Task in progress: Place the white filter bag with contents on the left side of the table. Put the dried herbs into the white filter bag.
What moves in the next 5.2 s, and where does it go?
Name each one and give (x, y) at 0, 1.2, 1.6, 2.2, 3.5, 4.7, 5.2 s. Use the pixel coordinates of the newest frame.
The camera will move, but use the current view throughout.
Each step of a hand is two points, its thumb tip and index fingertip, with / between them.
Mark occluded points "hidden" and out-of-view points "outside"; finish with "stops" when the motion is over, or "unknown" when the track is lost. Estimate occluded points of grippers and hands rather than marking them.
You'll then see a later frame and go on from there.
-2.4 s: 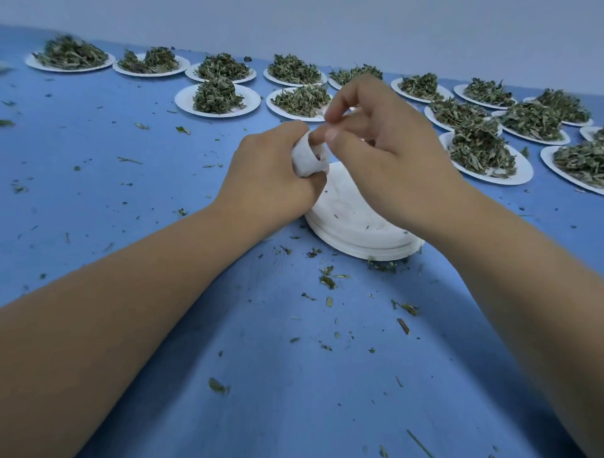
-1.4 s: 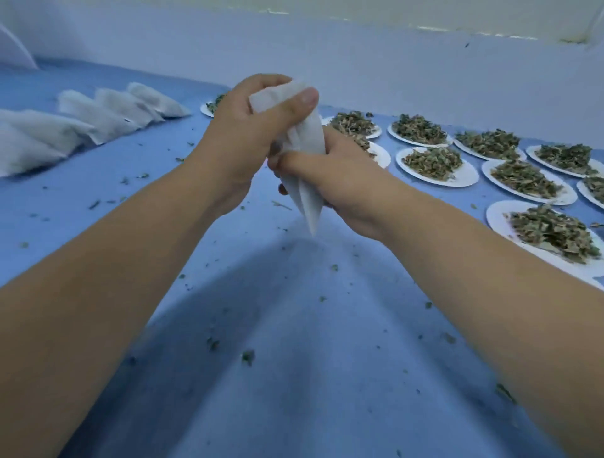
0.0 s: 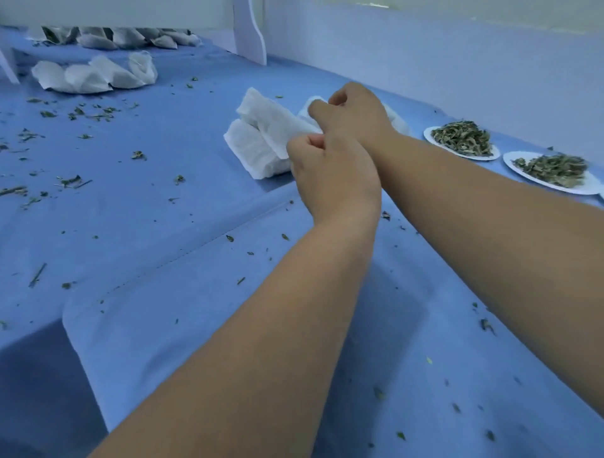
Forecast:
paper plate of dried herbs: (462, 143) (462, 143) (457, 140) (455, 134) (497, 204) outside outside
left hand: (321, 139)/(330, 139) (500, 168)/(506, 166) (458, 160)/(455, 151) (463, 153)/(455, 144) (458, 174)/(459, 175) outside outside
right hand: (314, 100)/(327, 105) (580, 168)/(566, 160) (492, 159)/(477, 154) (477, 157)/(470, 156) (564, 240)/(582, 235) outside unknown

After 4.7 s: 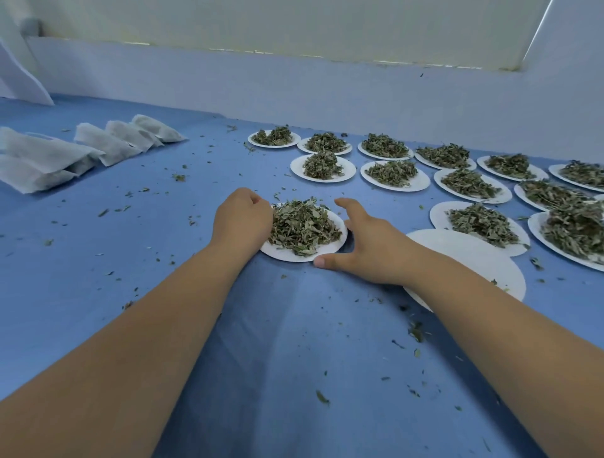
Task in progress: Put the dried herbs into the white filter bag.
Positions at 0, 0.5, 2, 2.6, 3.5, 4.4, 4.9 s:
paper plate of dried herbs: (302, 232) (428, 244) (443, 291) stops
white filter bag: hidden hidden outside (567, 207) (388, 200) (395, 195) (394, 206)
left hand: (254, 207)/(258, 214) (371, 197)/(376, 206) outside (573, 181)/(565, 180) (385, 203)/(395, 194) (385, 210)/(393, 181) (388, 217)/(390, 204)
right hand: (312, 261)/(329, 199) (466, 287)/(478, 212) outside (593, 273)/(577, 257) (410, 210)/(398, 199) (418, 207)/(418, 193) (406, 221)/(407, 213)

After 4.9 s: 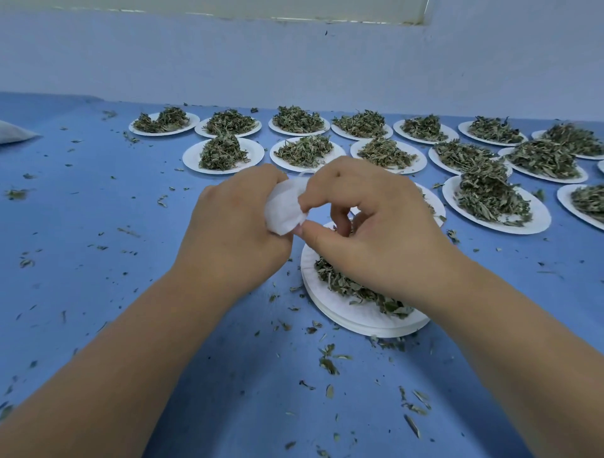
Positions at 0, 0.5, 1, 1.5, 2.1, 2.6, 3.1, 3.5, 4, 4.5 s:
white filter bag: (285, 205) (291, 212) (294, 208) (299, 227) (303, 231) (306, 227) (312, 229) (317, 234) stops
clump of dried herbs: hidden hidden hidden (363, 255) (364, 243) (361, 223) (355, 230) (356, 225) (347, 222) (343, 221)
left hand: (283, 218)/(284, 200) (282, 227)/(286, 209) (300, 224)/(301, 179) (284, 241)/(301, 213) (287, 243)/(303, 216) (300, 241)/(308, 209) (319, 238)/(325, 220) (321, 245)/(322, 232) (304, 241)/(313, 225) (319, 242)/(321, 224)
right hand: (299, 224)/(297, 215) (293, 248)/(301, 241) (301, 235)/(330, 250) (356, 267)/(343, 231) (362, 250)/(353, 233) (367, 225)/(357, 213) (357, 237)/(344, 225) (350, 238)/(351, 229) (359, 224)/(364, 216) (340, 235)/(366, 234)

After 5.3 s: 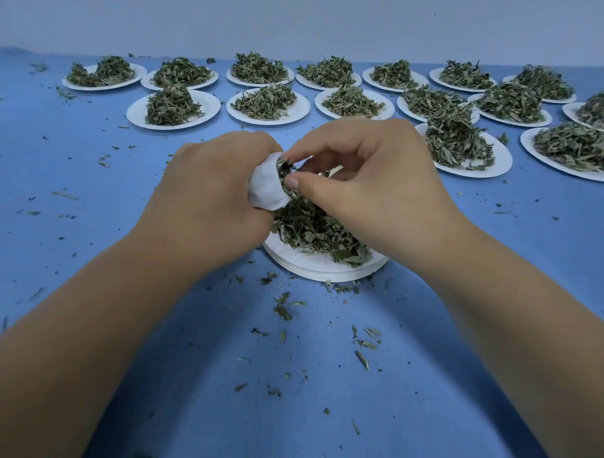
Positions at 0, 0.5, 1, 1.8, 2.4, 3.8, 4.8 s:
white filter bag: (267, 183) (265, 178) (272, 194) (264, 188) (269, 150) (235, 160) (216, 185)
clump of dried herbs: hidden hidden hidden hidden hidden (313, 190) (307, 201)
left hand: (263, 194)/(269, 174) (262, 189)/(270, 169) (267, 192)/(280, 179) (267, 188)/(285, 147) (278, 186)/(263, 107) (259, 179)/(230, 154) (212, 207)/(204, 162)
right hand: (289, 179)/(286, 163) (290, 195)/(297, 153) (288, 188)/(285, 185) (295, 190)/(272, 192) (310, 145)/(289, 138) (317, 203)/(312, 170) (291, 217)/(297, 172)

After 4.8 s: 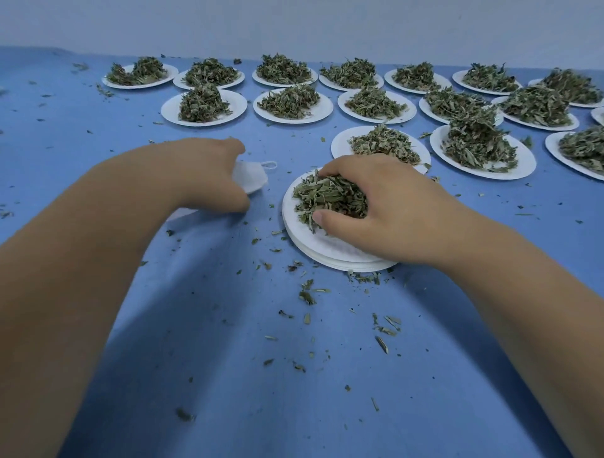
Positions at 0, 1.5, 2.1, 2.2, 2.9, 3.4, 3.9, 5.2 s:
white filter bag: (244, 178) (291, 171) (306, 182) (306, 180) (308, 184) (309, 186) (275, 164) (311, 193)
clump of dried herbs: (332, 195) (339, 160) (329, 170) (328, 169) hidden hidden hidden hidden
clump of dried herbs: hidden hidden hidden hidden hidden hidden (335, 192) (342, 181)
left hand: (240, 199)/(234, 157) (298, 187)/(297, 159) (297, 191)/(295, 169) (297, 192)/(294, 171) (311, 179)/(292, 185) (315, 187)/(301, 184) (275, 173)/(269, 180) (304, 197)/(300, 184)
right hand: (318, 209)/(323, 168) (337, 163)/(331, 147) (330, 182)/(338, 169) (332, 182)/(334, 176) (325, 186)/(313, 179) (335, 191)/(308, 189) (320, 199)/(324, 162) (329, 196)/(327, 176)

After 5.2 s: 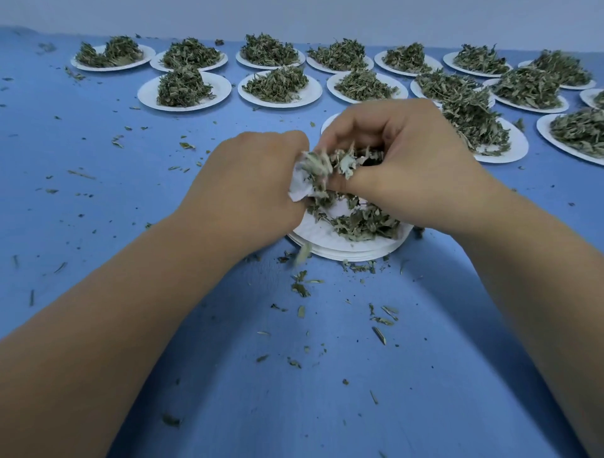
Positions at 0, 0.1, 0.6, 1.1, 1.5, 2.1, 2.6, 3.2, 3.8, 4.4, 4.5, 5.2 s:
white filter bag: (301, 179) (306, 177) (310, 156) (308, 168) (321, 175) (309, 165) (307, 167) (318, 166) (318, 178) (315, 181) (315, 178) (330, 140)
clump of dried herbs: (334, 165) (336, 165) (338, 154) (334, 155) (345, 153) (356, 185) (371, 157) (350, 139) (345, 158) (355, 151) (357, 146) (370, 138)
left hand: (294, 183)/(290, 170) (299, 182)/(291, 173) (303, 162)/(302, 146) (294, 175)/(299, 149) (311, 172)/(310, 160) (329, 188)/(322, 128) (302, 181)/(291, 168) (312, 170)/(297, 165) (299, 190)/(304, 171) (310, 176)/(330, 151) (309, 180)/(343, 139) (350, 144)/(336, 132)
right hand: (321, 181)/(319, 160) (334, 178)/(327, 160) (334, 160)/(314, 139) (326, 168)/(319, 153) (336, 171)/(343, 148) (371, 168)/(347, 125) (357, 162)/(362, 135) (339, 155)/(333, 147) (335, 177)/(349, 153) (337, 178)/(339, 148) (336, 173)/(342, 144) (346, 148)/(350, 127)

